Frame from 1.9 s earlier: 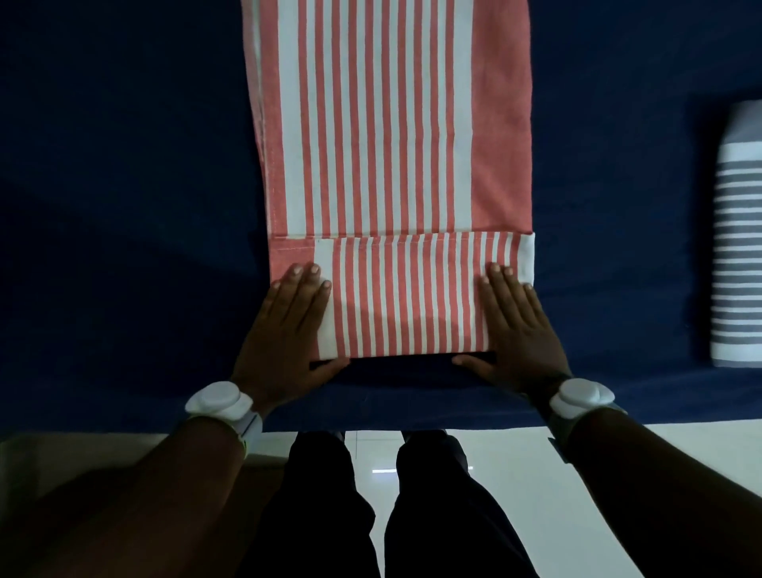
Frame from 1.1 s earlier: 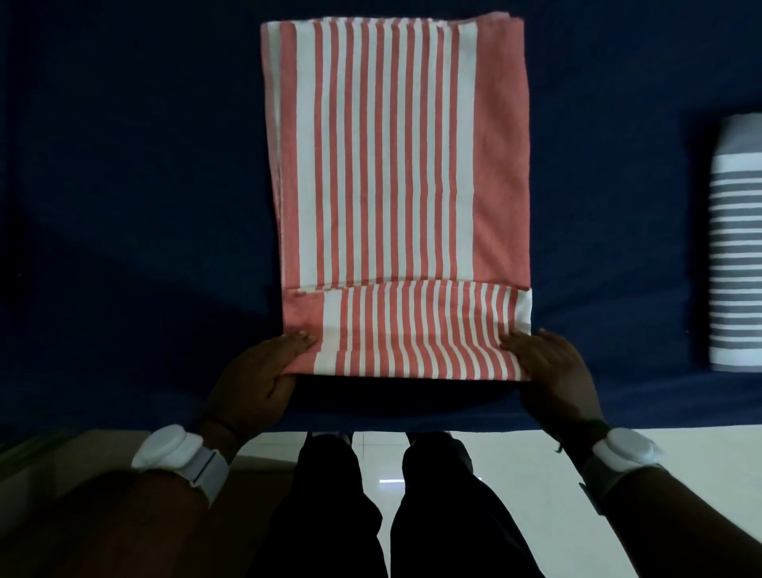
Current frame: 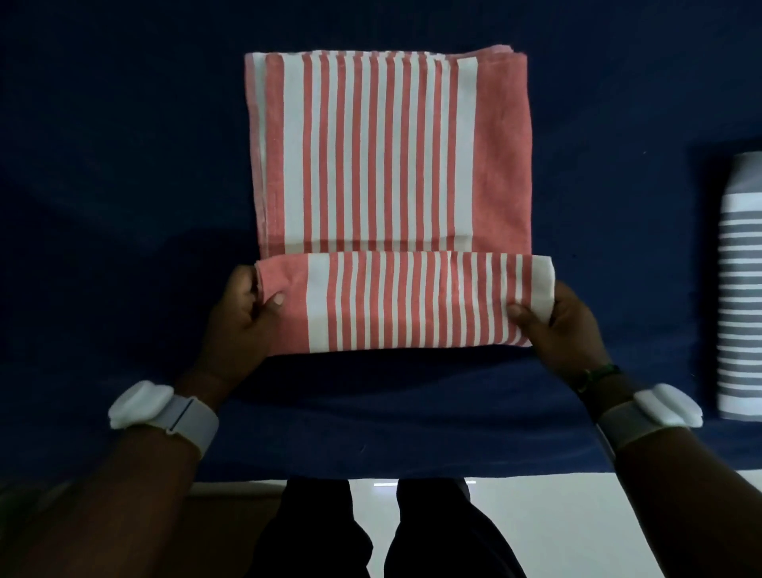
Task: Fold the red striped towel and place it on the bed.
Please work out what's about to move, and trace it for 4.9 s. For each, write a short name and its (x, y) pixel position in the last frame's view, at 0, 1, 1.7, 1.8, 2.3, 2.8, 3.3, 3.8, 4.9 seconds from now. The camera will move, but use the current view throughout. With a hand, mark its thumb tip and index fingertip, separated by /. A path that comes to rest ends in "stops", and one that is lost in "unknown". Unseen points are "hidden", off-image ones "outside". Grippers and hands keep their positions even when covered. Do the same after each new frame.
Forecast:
red and white striped towel: (395, 205) (391, 206) (394, 207) (392, 207) (392, 209) (385, 274) (388, 280) (392, 257) (389, 255)
left hand: (282, 293)/(280, 273) (278, 265)/(274, 265) (375, 309)/(352, 255) (360, 317)/(330, 257) (305, 331)/(298, 293) (267, 390)/(272, 361) (251, 313)/(243, 306) (253, 238)/(252, 237) (366, 265)/(359, 224)
right hand: (509, 306)/(516, 283) (512, 262)/(524, 276) (391, 314)/(411, 254) (415, 332)/(444, 257) (488, 331)/(498, 282) (501, 376)/(503, 366) (532, 309)/(541, 300) (525, 216)/(528, 210) (375, 262)/(383, 218)

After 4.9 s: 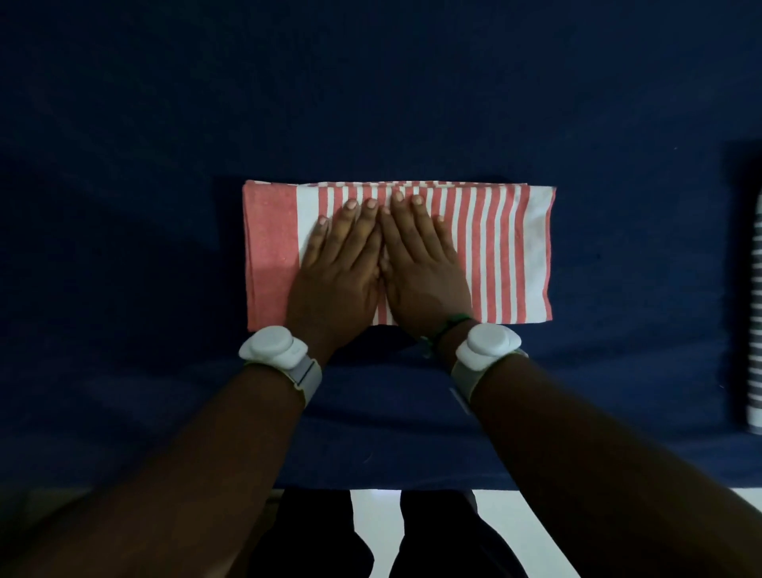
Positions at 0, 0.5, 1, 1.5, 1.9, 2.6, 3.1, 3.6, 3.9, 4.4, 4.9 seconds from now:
red and white striped towel: (399, 253) (394, 254) (394, 257) (398, 257) (401, 273) (405, 264) (430, 269) (604, 270) outside outside outside
left hand: (376, 263)/(369, 219) (321, 266)/(292, 207) (298, 260)/(267, 207) (289, 225)/(286, 230) (275, 237)/(282, 232) (279, 226)/(272, 218) (320, 210)/(322, 210) (519, 194)/(510, 179) (748, 164)/(738, 156) outside outside
right hand: (386, 260)/(394, 213) (441, 280)/(500, 213) (477, 260)/(527, 212) (505, 249)/(520, 246) (525, 263)/(535, 261) (525, 262)/(532, 257) (547, 268)/(549, 262) (756, 301)/(755, 284) outside outside outside

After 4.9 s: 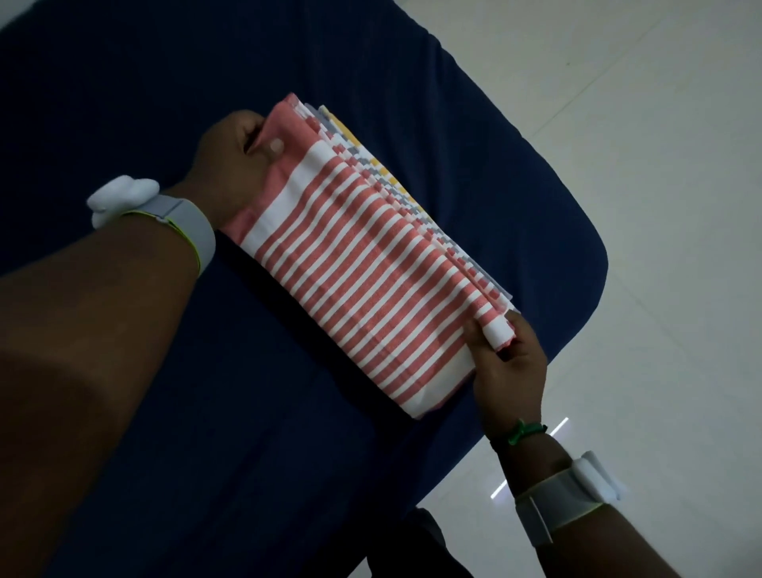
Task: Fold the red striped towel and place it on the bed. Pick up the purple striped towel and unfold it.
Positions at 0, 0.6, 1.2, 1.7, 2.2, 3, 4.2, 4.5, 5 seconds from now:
left hand: (280, 134)/(279, 133) (299, 163)/(272, 123) (378, 228)/(363, 165) (313, 210)/(291, 144) (277, 455)/(262, 402) unknown
right hand: (471, 324)/(486, 303) (453, 314)/(519, 297) (365, 347)/(420, 269) (366, 377)/(432, 300) (292, 474)/(313, 393) unknown

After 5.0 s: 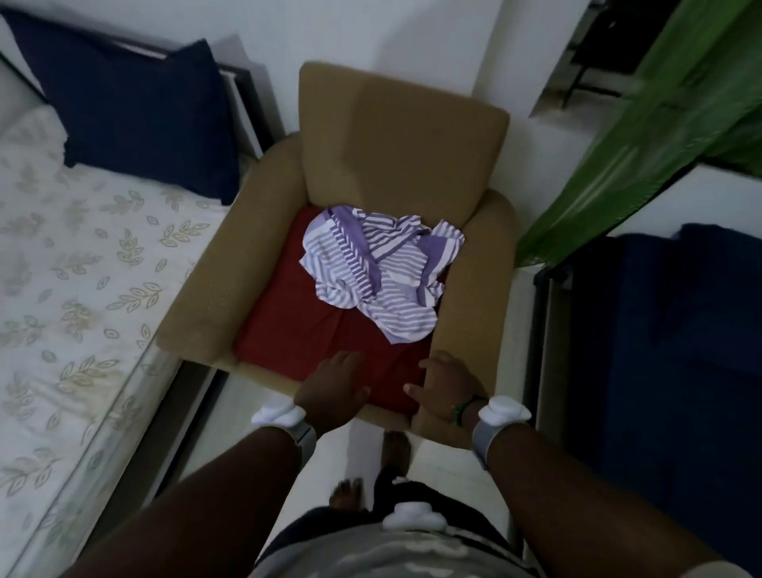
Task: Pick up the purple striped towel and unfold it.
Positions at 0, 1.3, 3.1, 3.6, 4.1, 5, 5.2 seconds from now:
purple and white striped towel: (379, 268) (374, 254) (523, 239) outside outside outside outside
left hand: (369, 388)/(361, 355) (359, 326)/(354, 306) (550, 181)/(579, 182) outside outside outside outside
right hand: (400, 385)/(420, 361) (381, 314)/(381, 313) (594, 229)/(630, 202) outside outside outside outside

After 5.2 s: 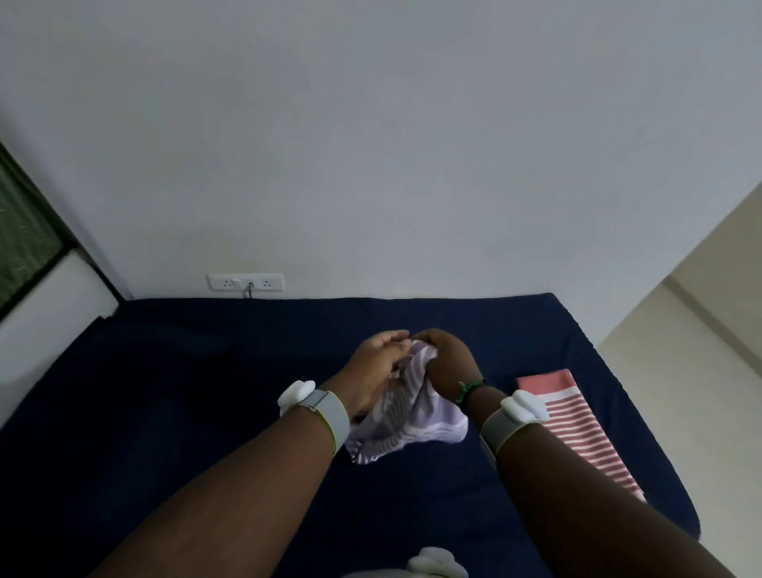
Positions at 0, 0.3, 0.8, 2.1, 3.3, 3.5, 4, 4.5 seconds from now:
purple and white striped towel: (407, 411) (416, 411) (393, 412) (436, 408) (481, 388) (474, 373) (440, 394) (435, 388)
left hand: (407, 342)/(409, 337) (415, 350)/(413, 352) (404, 335)/(400, 337) (430, 322)/(414, 325) (449, 326)/(428, 337) (427, 330)/(409, 333) (409, 317)/(404, 317) (384, 341)/(377, 337)
right hand: (418, 350)/(412, 347) (430, 341)/(431, 333) (422, 342)/(426, 340) (451, 306)/(444, 308) (482, 274)/(484, 285) (506, 251)/(507, 261) (422, 319)/(430, 312) (442, 317)/(451, 301)

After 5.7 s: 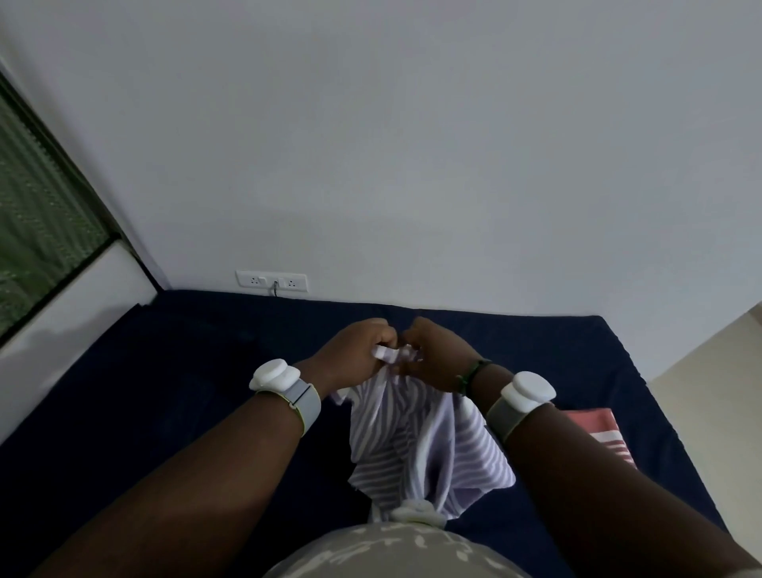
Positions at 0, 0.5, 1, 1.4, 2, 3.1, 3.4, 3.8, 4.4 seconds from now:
purple and white striped towel: (423, 441) (422, 442) (429, 436) (428, 437) (419, 423) (409, 415) (409, 414) (411, 432) (413, 430)
left hand: (382, 357)/(383, 360) (385, 364)/(381, 355) (381, 344)/(374, 344) (335, 294)/(327, 291) (384, 304)/(384, 314) (416, 330)/(428, 304) (383, 301)/(387, 308) (422, 342)/(435, 333) (432, 336)/(443, 327)
right hand: (396, 366)/(397, 352) (393, 364)/(392, 352) (427, 342)/(432, 338) (438, 348)/(446, 340) (431, 344)/(447, 348) (424, 329)/(440, 344) (437, 338)/(448, 347) (431, 326)/(438, 339) (439, 327)/(444, 338)

